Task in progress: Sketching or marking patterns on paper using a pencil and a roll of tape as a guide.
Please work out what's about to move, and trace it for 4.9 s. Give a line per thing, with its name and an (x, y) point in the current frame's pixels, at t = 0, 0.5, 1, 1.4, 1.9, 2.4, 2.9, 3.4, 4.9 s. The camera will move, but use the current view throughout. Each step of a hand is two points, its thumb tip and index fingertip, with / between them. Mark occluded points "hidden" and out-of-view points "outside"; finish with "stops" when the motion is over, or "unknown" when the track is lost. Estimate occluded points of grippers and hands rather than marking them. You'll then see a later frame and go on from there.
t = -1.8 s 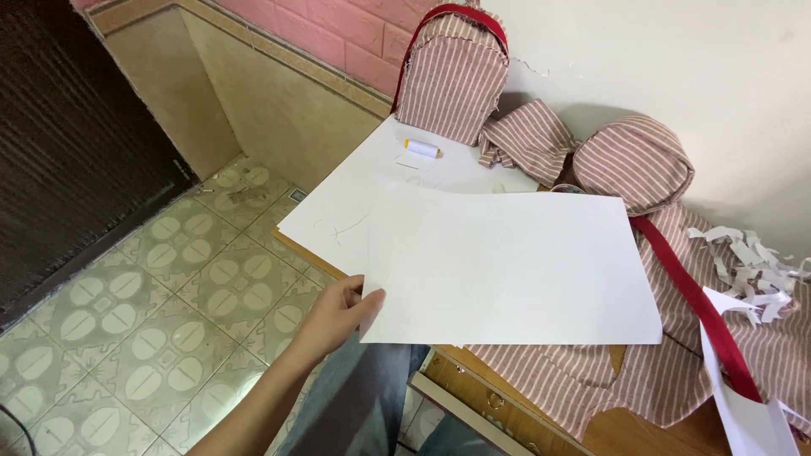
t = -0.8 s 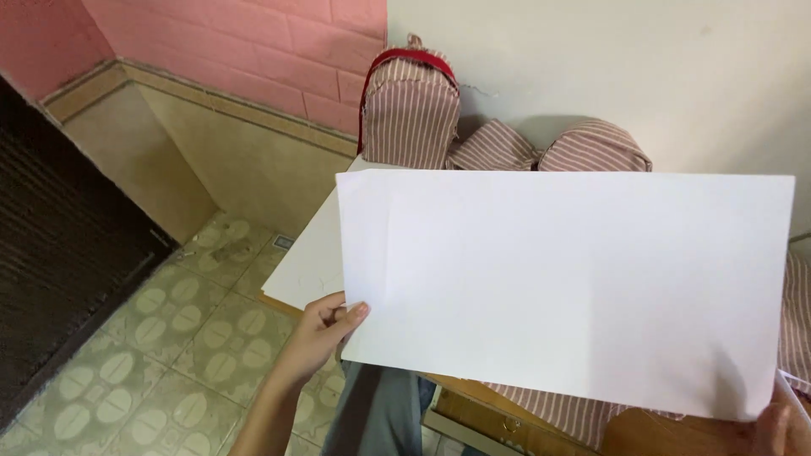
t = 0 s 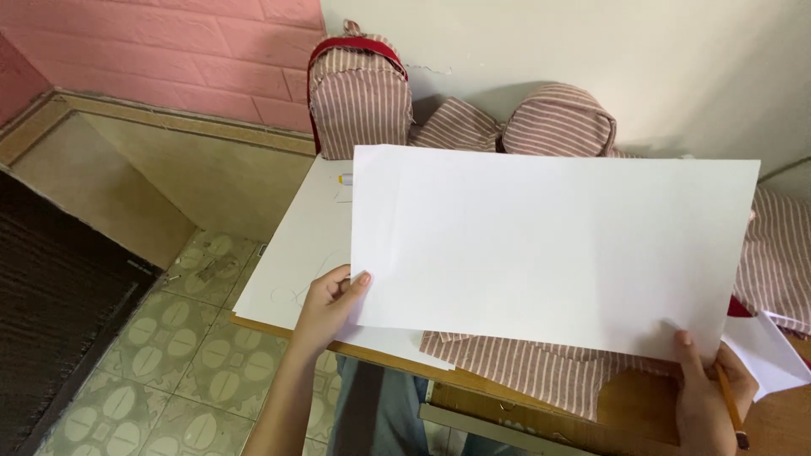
long white paper sheet: (545, 248) (534, 245) (544, 245) (548, 243) (550, 244) (551, 244) (553, 244) (555, 244) (570, 313)
orange pencil: (730, 403) (735, 406) (725, 388) (726, 384) (728, 389) (729, 391) (730, 393) (731, 391) outside
left hand: (369, 276)/(347, 301) (364, 271)/(357, 296) (368, 274)/(344, 300) (367, 275)/(349, 299) (366, 275)/(349, 299) (367, 275)/(348, 299) (366, 274)/(347, 299) (365, 274)/(363, 290) (400, 279)/(392, 243)
right hand: (685, 334)/(686, 335) (695, 334)/(693, 333) (696, 332)/(697, 337) (696, 328)/(688, 345) (696, 330)/(694, 333) (698, 333)/(695, 329) (699, 332)/(699, 329) (698, 329)/(694, 335) (791, 396)/(798, 394)

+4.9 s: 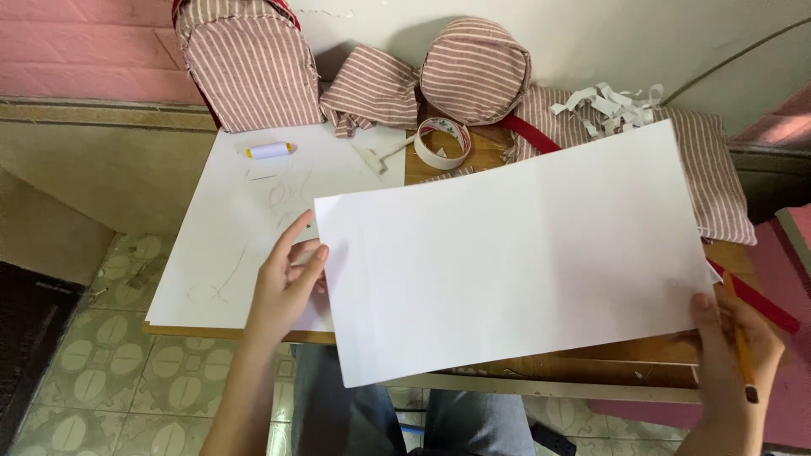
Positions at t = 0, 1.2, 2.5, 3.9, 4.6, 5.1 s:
long white paper sheet: (509, 257) (512, 275) stops
orange pencil: (740, 337) (485, 163) (530, 144) (476, 159) (486, 157) (476, 160)
white tape roll: (442, 142) (442, 142) (438, 121) (443, 126) stops
left hand: (323, 254)/(312, 216) (377, 122)/(375, 107) (425, 150)/(435, 143) (432, 150)/(417, 113) (385, 126)/(391, 118) (429, 143)/(414, 111)
right hand: (697, 298)/(703, 294) (460, 183)/(463, 160) (490, 123)/(507, 140) (441, 157)/(458, 168) (445, 160)/(466, 168) (439, 155)/(457, 172)

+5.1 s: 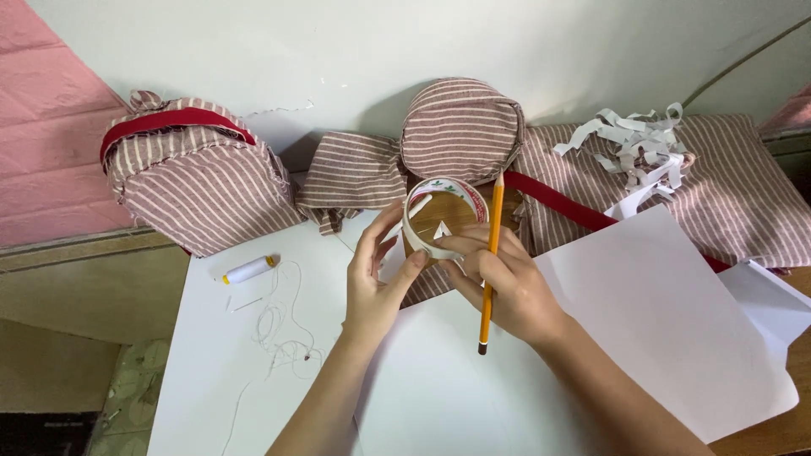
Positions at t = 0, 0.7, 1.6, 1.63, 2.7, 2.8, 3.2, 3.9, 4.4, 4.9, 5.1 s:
orange pencil: (492, 262) (488, 261) (528, 240) (538, 241) (461, 281) (462, 283) (519, 229) (515, 234) (516, 240) (519, 268) (493, 297)
white tape roll: (445, 218) (439, 225) (429, 239) (429, 236) (405, 210) (401, 210) (419, 215) (464, 260) (461, 267) (374, 214) (370, 215)
left hand: (429, 253)/(401, 209) (427, 254)/(399, 208) (386, 235)/(391, 216) (385, 235)/(390, 217) (375, 232)/(389, 216) (375, 233)/(386, 216) (396, 236)/(408, 212) (399, 238)/(442, 238) (409, 246)/(470, 269) (321, 220)/(403, 213) (321, 219)/(401, 210)
right hand: (444, 260)/(472, 284) (443, 265)/(470, 284) (502, 217)/(492, 217) (525, 208)/(491, 203) (446, 279)/(448, 276) (447, 280)/(446, 277) (454, 258)/(498, 243) (477, 252)/(503, 260) (475, 259)/(501, 267) (570, 290)/(503, 249) (473, 285)/(454, 278)

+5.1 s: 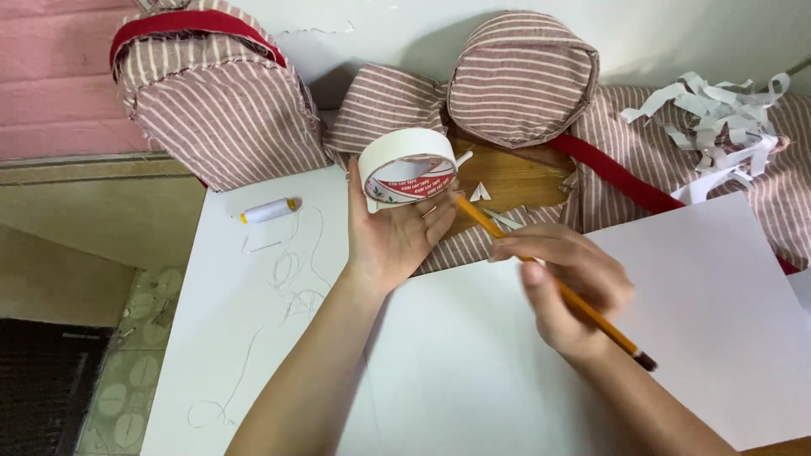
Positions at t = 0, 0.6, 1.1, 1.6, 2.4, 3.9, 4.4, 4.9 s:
orange pencil: (551, 279) (514, 259) (519, 263) stops
white tape roll: (407, 166) (438, 187) (447, 197) stops
left hand: (353, 165)/(441, 164) (377, 174)/(466, 188) (389, 183)/(466, 199) stops
right hand: (531, 262)/(505, 251) (468, 242)/(473, 227) stops

